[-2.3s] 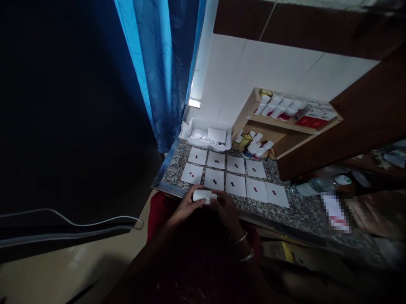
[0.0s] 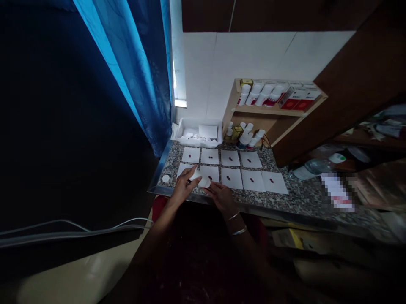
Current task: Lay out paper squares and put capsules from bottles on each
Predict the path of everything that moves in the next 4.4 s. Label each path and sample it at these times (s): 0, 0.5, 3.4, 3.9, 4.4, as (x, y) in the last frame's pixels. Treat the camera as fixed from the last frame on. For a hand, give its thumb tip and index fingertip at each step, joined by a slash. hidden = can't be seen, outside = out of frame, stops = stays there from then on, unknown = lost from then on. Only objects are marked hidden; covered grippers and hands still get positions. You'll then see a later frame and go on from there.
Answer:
left hand: (199, 178)/(199, 166) (201, 175)/(201, 164) (195, 181)/(196, 176) stops

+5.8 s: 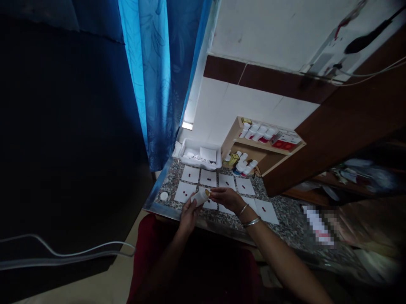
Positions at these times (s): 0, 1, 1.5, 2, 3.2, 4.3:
white pill bottle: (200, 197) (184, 198) (184, 196) (188, 197) (200, 200) (203, 203)
left hand: (195, 199)/(195, 193) (177, 200)/(179, 191) (177, 199)/(179, 190) (182, 200)/(184, 191) (193, 202)/(194, 193) (197, 203)/(197, 195)
right hand: (211, 194)/(212, 191) (188, 168)/(189, 169) (192, 170)/(192, 170) (211, 178)/(211, 175) (228, 182)/(230, 179) (223, 191)/(220, 191)

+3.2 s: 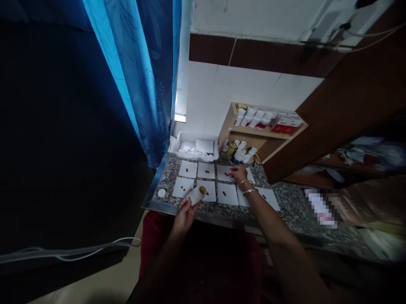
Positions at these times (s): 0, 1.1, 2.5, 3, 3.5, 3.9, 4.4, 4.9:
white pill bottle: (197, 195) (200, 197) (208, 203) (204, 201) (206, 205) (202, 205) stops
left hand: (190, 198)/(191, 189) (194, 199)/(194, 190) (204, 205)/(205, 189) (200, 202)/(199, 189) (199, 204)/(200, 193) (197, 206)/(198, 193) (195, 205)/(196, 192) (196, 206)/(198, 195)
right hand: (227, 173)/(229, 170) (220, 184)/(218, 184) (212, 204)/(211, 204) (217, 208)/(215, 204) (230, 193)/(230, 191) (244, 174)/(244, 176) (243, 176)/(241, 177) (237, 173)/(235, 173)

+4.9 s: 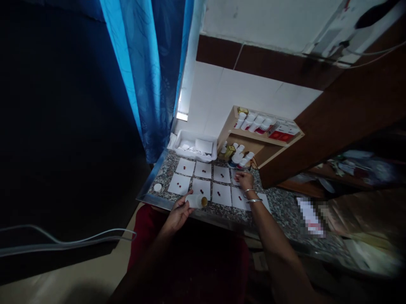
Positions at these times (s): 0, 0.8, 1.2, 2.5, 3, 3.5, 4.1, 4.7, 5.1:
white pill bottle: (196, 201) (170, 196) (161, 194) (193, 192) (192, 193) (190, 190) (188, 185) stops
left hand: (189, 202)/(193, 192) (163, 199)/(166, 188) (154, 197)/(156, 185) (190, 191)/(189, 181) (189, 194)/(187, 184) (186, 191)/(184, 182) (183, 187)/(183, 180) stops
right hand: (232, 175)/(231, 175) (179, 185)/(176, 185) (183, 182)/(179, 183) (201, 190)/(202, 192) (199, 194)/(204, 196) (198, 190)/(200, 187) (192, 182)/(196, 181) (195, 185)/(198, 182) (195, 185)/(199, 182)

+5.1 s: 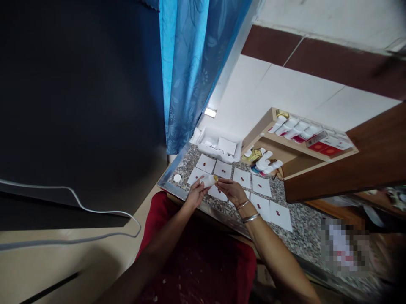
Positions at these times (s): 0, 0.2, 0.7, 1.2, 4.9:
white pill bottle: (209, 181) (209, 181) (211, 180) (207, 182) (220, 183)
left hand: (204, 182)/(204, 176) (205, 182)/(204, 176) (207, 181)/(206, 175) (201, 184)/(201, 177) (212, 185)/(215, 180)

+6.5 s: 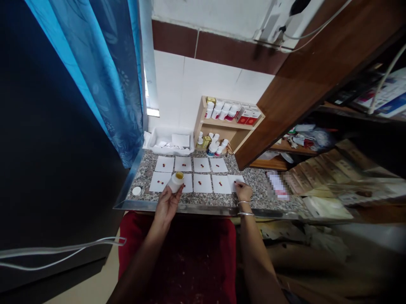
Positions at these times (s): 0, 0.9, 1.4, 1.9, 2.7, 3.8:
white pill bottle: (176, 182) (163, 175) (148, 182) (150, 184) (164, 194) (183, 193)
white bottle cap: (136, 191) (136, 191) hidden hidden (171, 190) (192, 188)
left hand: (170, 186)/(171, 179) (156, 180)/(157, 174) (141, 188)/(139, 189) (141, 189)/(144, 184) (158, 188)/(168, 191) (178, 195)/(179, 188)
right hand: (237, 184)/(236, 184) (169, 191)/(168, 192) unknown

